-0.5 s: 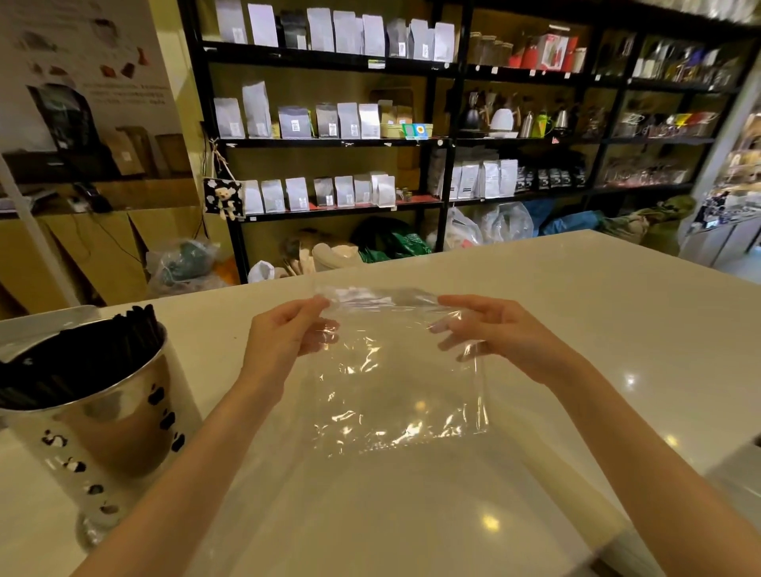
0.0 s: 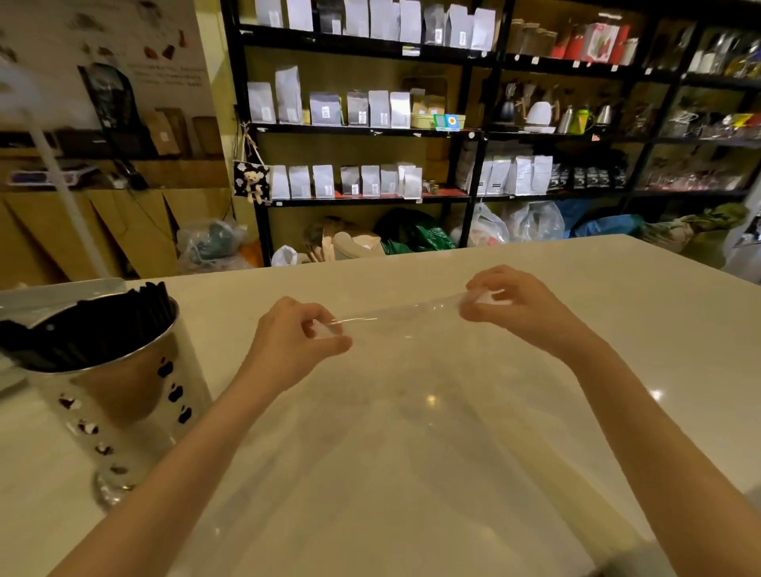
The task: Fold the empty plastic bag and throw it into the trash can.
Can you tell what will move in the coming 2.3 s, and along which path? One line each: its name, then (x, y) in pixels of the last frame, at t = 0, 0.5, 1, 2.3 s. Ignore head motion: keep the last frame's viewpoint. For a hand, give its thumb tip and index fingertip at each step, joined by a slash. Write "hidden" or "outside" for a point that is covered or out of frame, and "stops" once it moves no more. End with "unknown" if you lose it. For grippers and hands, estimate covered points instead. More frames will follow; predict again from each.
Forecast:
clear plastic bag: (402, 324) (388, 528) outside outside
left hand: (353, 334)/(343, 327) (309, 562)/(296, 566) outside outside
right hand: (460, 306)/(458, 306) (362, 331)/(350, 379) outside outside

